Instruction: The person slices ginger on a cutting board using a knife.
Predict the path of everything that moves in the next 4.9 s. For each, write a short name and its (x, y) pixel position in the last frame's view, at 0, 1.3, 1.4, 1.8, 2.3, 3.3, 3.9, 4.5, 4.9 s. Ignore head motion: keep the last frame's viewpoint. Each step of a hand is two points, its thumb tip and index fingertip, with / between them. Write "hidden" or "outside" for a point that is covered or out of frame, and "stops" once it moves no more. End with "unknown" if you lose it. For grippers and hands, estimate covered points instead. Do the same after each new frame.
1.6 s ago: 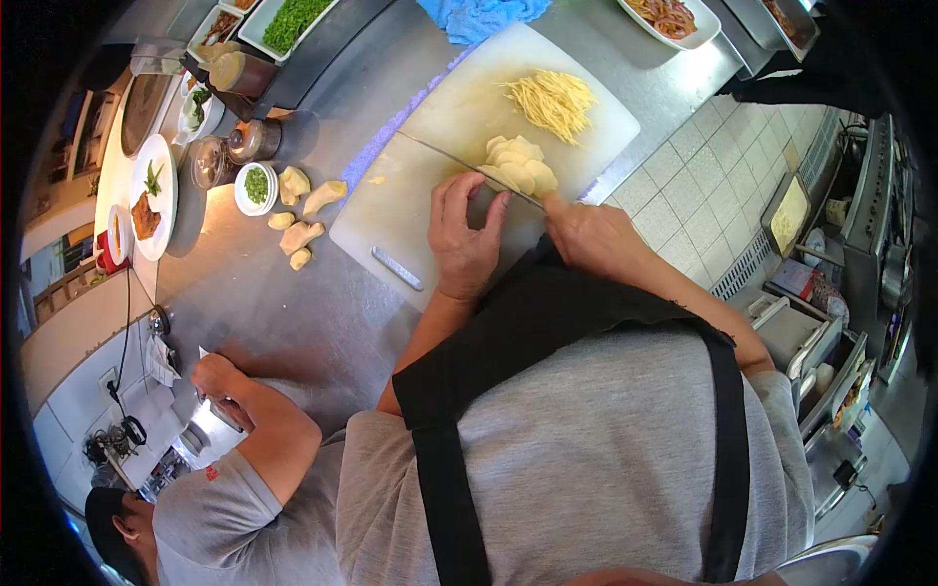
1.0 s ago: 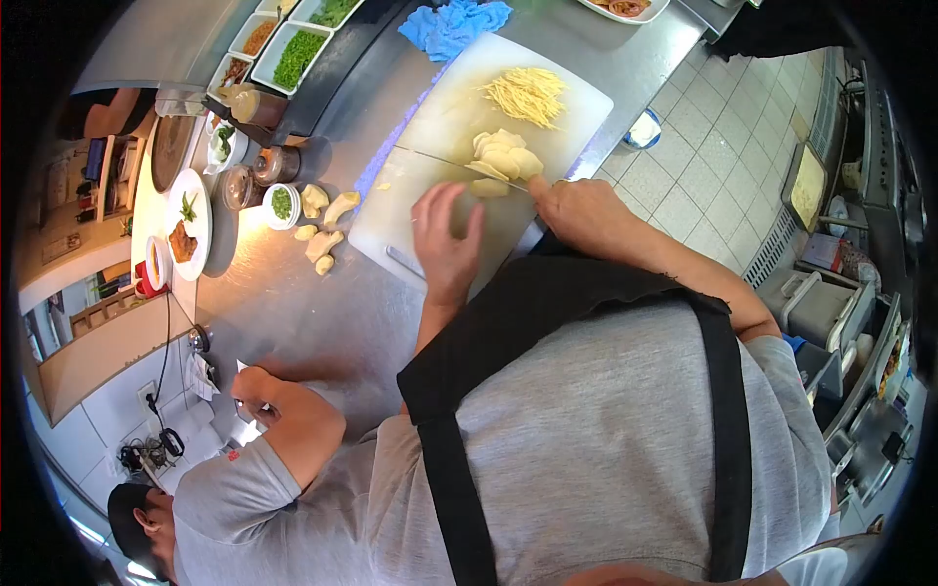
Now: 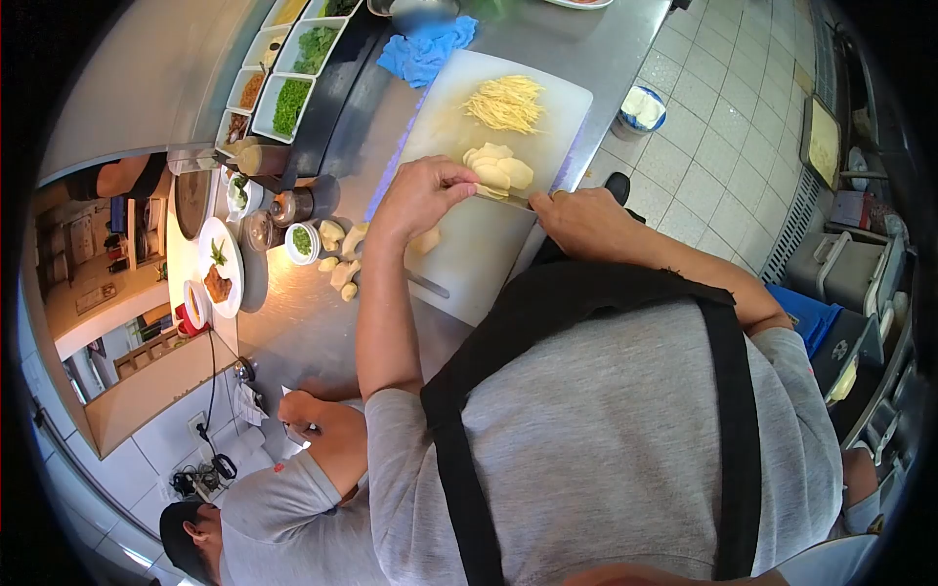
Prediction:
chef's knife with black handle: (506, 201) (497, 197) (500, 186) (533, 143) (544, 156) (549, 154) stops
left hand: (470, 189)/(469, 181) (467, 143)/(463, 140) (436, 156)/(429, 151) (477, 182)/(475, 180) (515, 186)/(461, 147) (489, 157)/(478, 146) (467, 151)/(465, 146) (481, 176)/(473, 160) (504, 177)/(498, 166)
right hand: (554, 222)/(551, 209) (550, 221)/(542, 204) (549, 218)/(542, 195) (587, 189)/(585, 167) (604, 206)/(604, 186) (612, 209)/(611, 188) stops

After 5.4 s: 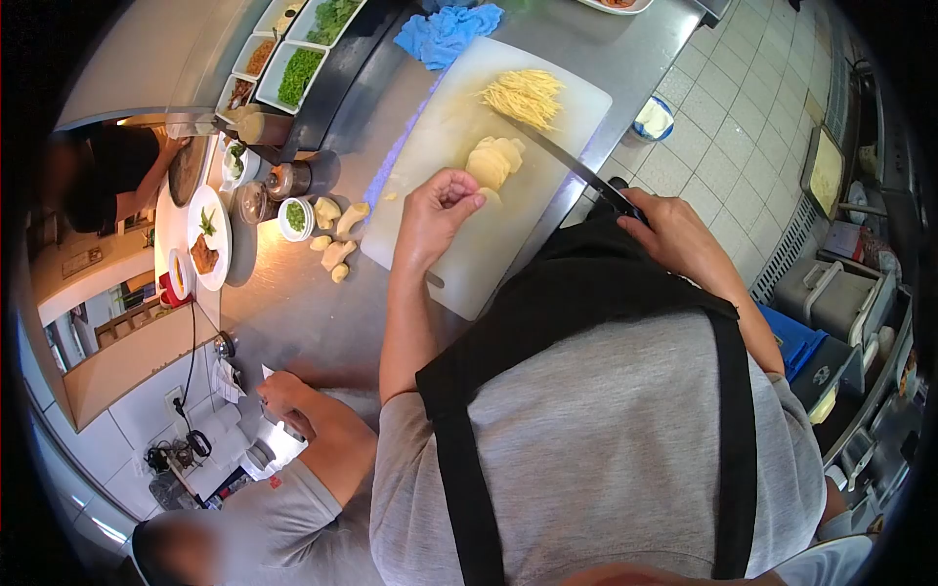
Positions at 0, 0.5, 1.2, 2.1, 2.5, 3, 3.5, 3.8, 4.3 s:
pile of thin ginger slices: (494, 161) (494, 161) (505, 166) (502, 164) (500, 173) (493, 165) (493, 163) (491, 158) (479, 139)
left hand: (480, 196)/(474, 191) (469, 175)/(461, 165) (508, 152)/(504, 142) (501, 152)/(496, 139) (518, 139)/(513, 133) (477, 196)/(480, 189) (512, 185)/(478, 142) (511, 172)/(476, 141) (497, 148)/(464, 125)

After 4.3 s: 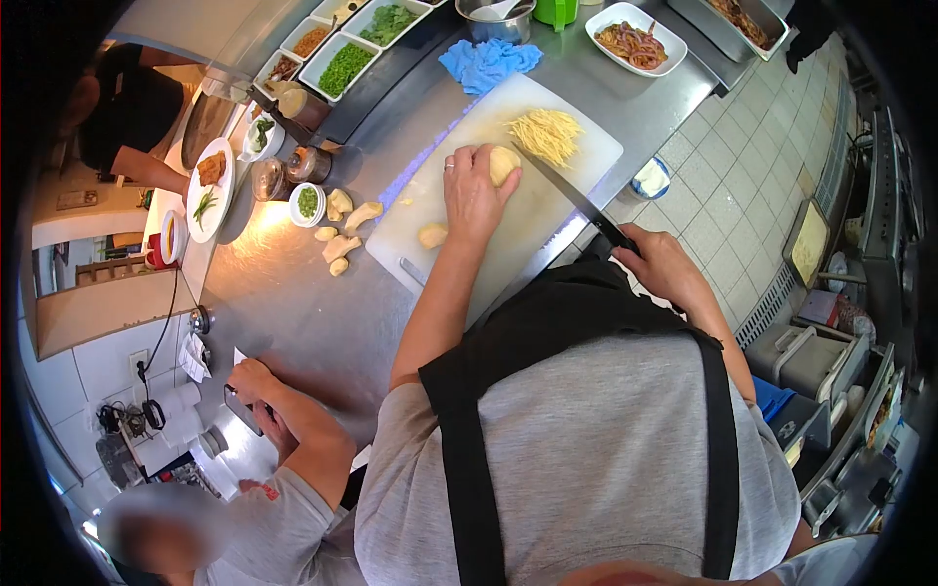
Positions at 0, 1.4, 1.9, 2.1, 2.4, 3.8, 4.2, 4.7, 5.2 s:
chef's knife with black handle: (572, 193) (553, 176) (547, 187) (544, 201) (542, 198) (564, 167) (548, 134) (576, 102) (589, 102)
pile of thin ginger slices: (501, 164) (492, 176) (489, 184) (490, 176) stops
left hand: (516, 175)/(491, 149) (496, 204)/(480, 195) (492, 207)/(479, 197) (493, 209)/(479, 200) (492, 209)/(478, 204) (426, 157)/(409, 148) unknown
right hand: (617, 253)/(620, 235) (601, 244)/(583, 208) (603, 251)/(578, 217) (602, 254)/(576, 222) (600, 257)/(576, 222) (580, 234)/(576, 227) (573, 203)/(567, 194) (595, 167)/(592, 164) (607, 161)/(603, 151)

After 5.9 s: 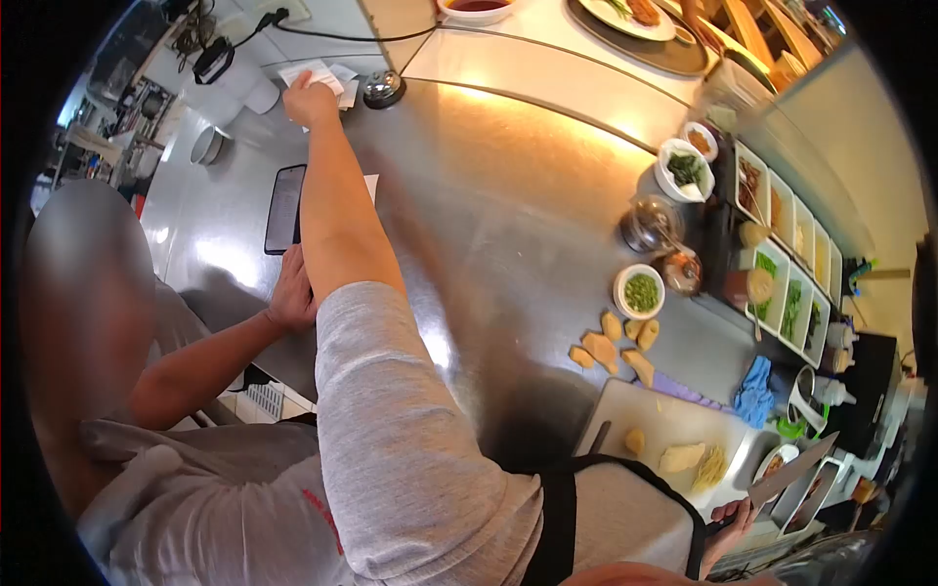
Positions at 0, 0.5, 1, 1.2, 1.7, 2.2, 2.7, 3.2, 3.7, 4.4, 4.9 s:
chef's knife with black handle: (774, 482) (789, 438) (784, 443) (779, 442) (753, 480) (700, 504) (685, 509) (671, 505) (647, 486) (649, 486) (641, 491)
peeled ginger chunk: (635, 441) (635, 441) (635, 441) (635, 441) (635, 441) (635, 441) (636, 441) (638, 442) (642, 454) stops
white paper order ticket: (315, 79) (299, 68) (309, 67) (308, 88) (353, 129) stops
left hand: (312, 88)/(308, 76) (289, 74)/(282, 62) (297, 68)/(294, 58) (294, 86)/(294, 85) (404, 28)/(381, 23) (671, 476)/(696, 451) (671, 454)/(686, 434) (634, 440)/(647, 426) (633, 465)/(646, 453) stops
right hand: (750, 499)/(746, 498) (764, 464)/(760, 466) (756, 466)/(754, 465) (753, 464)/(751, 462) (727, 504)/(727, 495) (673, 541)/(687, 528) (653, 547)/(666, 535) (635, 547)/(646, 535) (627, 531)/(635, 521) (632, 524)/(633, 522) (625, 533)/(629, 525)

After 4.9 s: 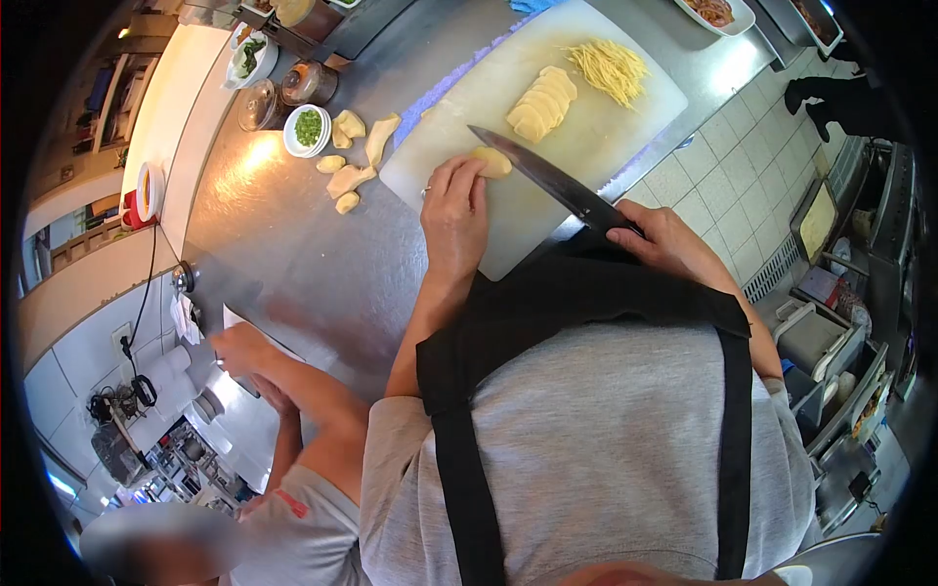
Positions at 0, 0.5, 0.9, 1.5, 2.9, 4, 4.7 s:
chef's knife with black handle: (557, 183) (544, 194) (545, 189) (564, 172) (563, 168) stops
peeled ginger chunk: (491, 163) (492, 177) (494, 172) (501, 164) (511, 162) hidden (514, 163)
left hand: (485, 183)/(479, 164) (500, 192)/(480, 169) (503, 186)/(484, 163) (496, 184)/(483, 164) (497, 181)/(497, 170) unknown
right hand: (612, 236)/(612, 221) (610, 243)/(614, 222) (606, 241)/(609, 217) (614, 223)/(621, 214) stops

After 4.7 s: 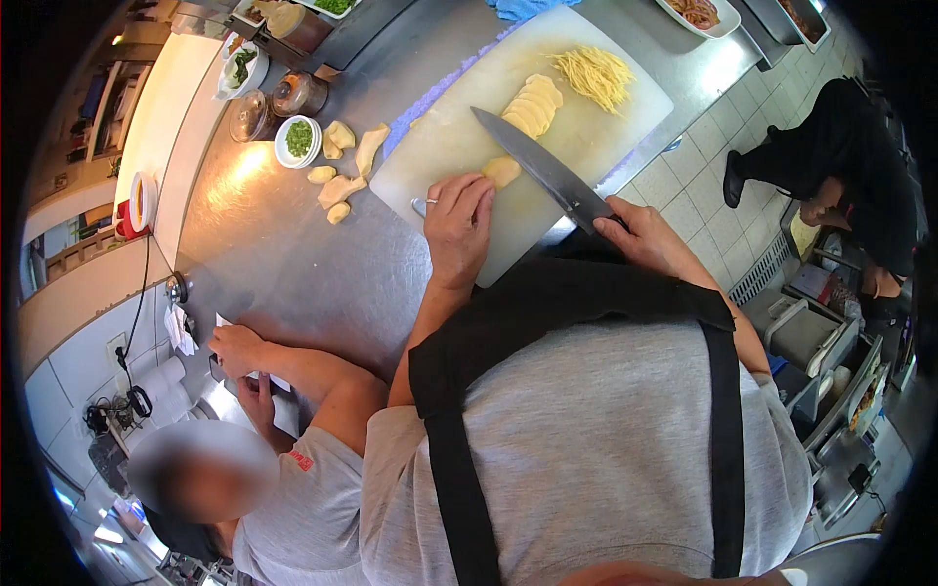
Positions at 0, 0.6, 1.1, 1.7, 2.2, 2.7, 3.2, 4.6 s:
chef's knife with black handle: (547, 171) (545, 169) (545, 170) (537, 169) (529, 168) (527, 172) (514, 170) (525, 201)
left hand: (489, 193)/(488, 184) (490, 193)/(487, 184) (489, 193)/(487, 184) (489, 193)/(488, 184) (489, 193)/(489, 185) (489, 193)/(488, 184) (490, 193)/(488, 185) (500, 139)/(508, 132)
right hand: (597, 222)/(601, 217) (594, 223)/(600, 219) (592, 223)/(599, 220) (583, 220)/(590, 218) (575, 220)/(575, 216) (572, 221)/(577, 220) (560, 216)/(569, 219) (574, 240)/(577, 229)

